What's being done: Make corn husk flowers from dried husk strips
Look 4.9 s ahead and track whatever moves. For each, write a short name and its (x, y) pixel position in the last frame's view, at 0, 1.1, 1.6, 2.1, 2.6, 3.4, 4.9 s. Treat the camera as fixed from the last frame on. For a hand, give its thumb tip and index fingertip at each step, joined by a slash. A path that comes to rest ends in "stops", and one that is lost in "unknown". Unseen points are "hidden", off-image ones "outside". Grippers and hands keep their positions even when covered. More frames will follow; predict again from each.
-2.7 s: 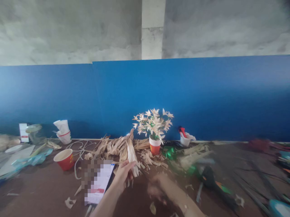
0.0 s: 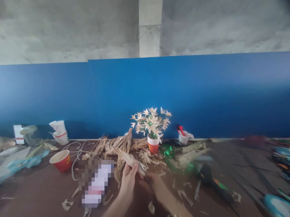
dark scissors: (145, 178) (153, 166) (153, 164) (145, 175) (145, 176) stops
left hand: (139, 162)/(137, 166) (141, 164)/(141, 170) (140, 162)/(141, 168) (138, 161)/(138, 165) (138, 161)/(138, 166) (138, 161)/(137, 165) (135, 158)/(136, 163)
right hand: (138, 184)/(138, 186) (145, 173)/(147, 167) (145, 173)/(146, 169) (146, 172)/(146, 173) (143, 181)/(142, 185) (142, 181)/(141, 185) (143, 186)/(145, 190)

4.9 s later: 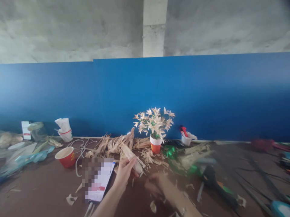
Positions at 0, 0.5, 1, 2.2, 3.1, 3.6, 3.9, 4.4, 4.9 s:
left hand: (137, 157)/(138, 162) (138, 158)/(138, 166) (138, 161)/(137, 170) (137, 159)/(136, 168) (135, 156)/(136, 161) (135, 157)/(135, 161) (136, 157)/(135, 162) (135, 156)/(134, 160) (136, 158)/(134, 164)
right hand: (145, 185)/(146, 190) (147, 187)/(148, 194) (147, 189)/(149, 195) (148, 195)/(149, 196) (148, 189)/(147, 192) (148, 188)/(148, 192) (147, 186)/(148, 192) (146, 188)/(148, 196) (149, 192)/(149, 195)

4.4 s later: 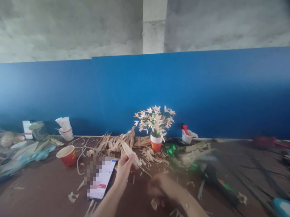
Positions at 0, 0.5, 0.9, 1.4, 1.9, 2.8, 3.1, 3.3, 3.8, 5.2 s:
pale dried corn husk piece: (130, 154) (133, 154) (133, 154) (135, 156) (133, 155) (132, 155) (136, 157) (142, 159) (132, 152) (134, 152)
dark scissors: (149, 175) (150, 176) (150, 176) (151, 176) (150, 176) (150, 170) (157, 165) (159, 163) (146, 173) (146, 173)
left hand: (135, 155)/(135, 158) (137, 156)/(135, 162) (137, 157)/(135, 163) (139, 160)/(137, 166) (138, 158)/(136, 163) (140, 160)/(140, 161) (145, 163)/(144, 164) (147, 165)/(146, 167) (139, 157)/(137, 162) (140, 157)/(139, 163)
right hand: (147, 185)/(149, 194) (150, 190)/(150, 193) (151, 189)/(152, 194) (150, 187)/(152, 194) (149, 183)/(151, 192) (147, 177)/(147, 172) (147, 169)/(150, 166) (150, 166)/(152, 164) (143, 178)/(143, 180) (142, 179)/(143, 182)

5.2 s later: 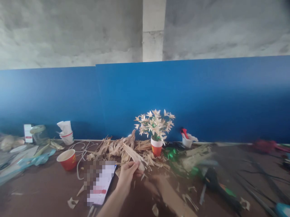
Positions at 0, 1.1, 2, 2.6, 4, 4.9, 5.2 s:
right hand: (143, 184)/(143, 187) (146, 188)/(147, 192) (147, 195)/(148, 197) (148, 195)/(147, 196) (148, 187)/(149, 191) (147, 187)/(149, 191) (145, 188)/(148, 191)

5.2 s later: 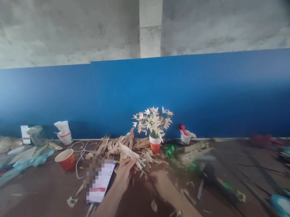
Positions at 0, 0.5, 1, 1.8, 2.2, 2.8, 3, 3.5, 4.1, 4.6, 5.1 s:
pale dried corn husk piece: (131, 154) (132, 152) (133, 152) (134, 154) (135, 154) (134, 154) (132, 153) (127, 151) (143, 158) (142, 158) (128, 151)
dark scissors: (147, 175) (147, 176) (147, 176) (147, 176) (148, 176) (148, 177) (147, 176) (145, 173) (157, 163) (156, 163) (146, 174)
left hand: (138, 159)/(137, 163) (134, 157)/(133, 163) (135, 157)/(134, 164) (136, 160)/(134, 167) (136, 160)/(133, 166) (137, 160)/(133, 167) (135, 160)/(133, 164) (133, 157)/(130, 161) (151, 172)/(149, 175) (149, 167)/(145, 172) (135, 157)/(131, 161)
right hand: (145, 184)/(147, 187) (145, 186)/(146, 191) (146, 188)/(147, 192) (146, 188)/(147, 192) (146, 188)/(147, 192) (145, 187)/(148, 192) (145, 188)/(147, 192) (146, 176)/(147, 182) (149, 166)/(153, 167) (148, 166)/(151, 169) (145, 178)/(146, 179)

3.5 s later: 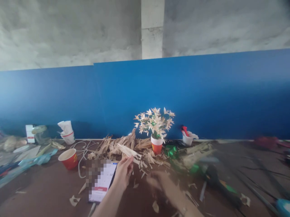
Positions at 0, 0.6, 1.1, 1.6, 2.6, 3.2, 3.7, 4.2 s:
pale dried corn husk piece: (129, 152) (145, 158) (144, 159) (130, 152) (134, 154) (133, 153) (135, 154) (135, 155)
dark scissors: (147, 174) (159, 163) (158, 164) (148, 175) stops
left hand: (135, 157)/(132, 161) (152, 173)/(150, 176) (150, 168)/(147, 172) (136, 158)/(133, 162) (140, 160)/(137, 165) (139, 159)/(137, 163) stops
right hand: (147, 176)/(149, 183) (151, 166)/(154, 168) (150, 167)/(153, 170) (146, 179)/(147, 180) (145, 182)/(146, 186) (145, 182)/(146, 187) (145, 185)/(147, 188) (144, 185)/(147, 191)

